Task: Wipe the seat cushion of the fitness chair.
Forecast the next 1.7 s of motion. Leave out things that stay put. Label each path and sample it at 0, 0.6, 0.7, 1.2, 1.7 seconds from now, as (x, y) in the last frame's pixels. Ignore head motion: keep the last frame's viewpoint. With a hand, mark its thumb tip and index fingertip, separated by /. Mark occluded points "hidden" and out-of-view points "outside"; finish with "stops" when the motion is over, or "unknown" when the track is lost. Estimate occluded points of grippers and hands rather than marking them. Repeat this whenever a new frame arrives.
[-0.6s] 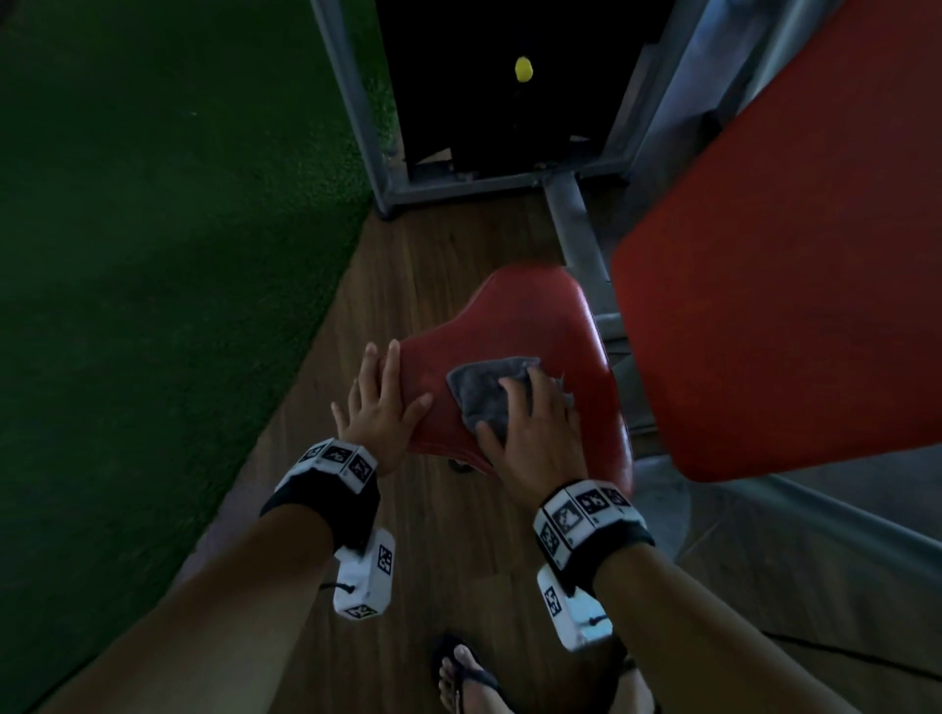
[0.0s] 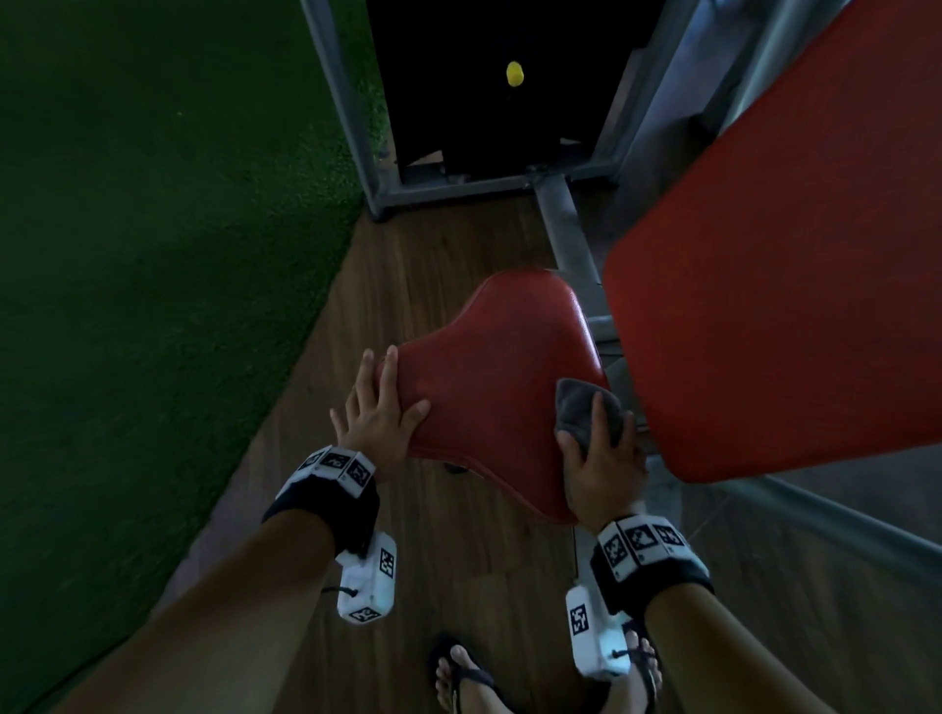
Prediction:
grey cleaning cloth: (587, 412) (587, 495) (593, 491) (583, 503) (578, 504)
right hand: (563, 435)/(603, 397) (582, 484)/(634, 477) (597, 475)/(643, 471) (579, 485)/(641, 496) (572, 488)/(639, 502)

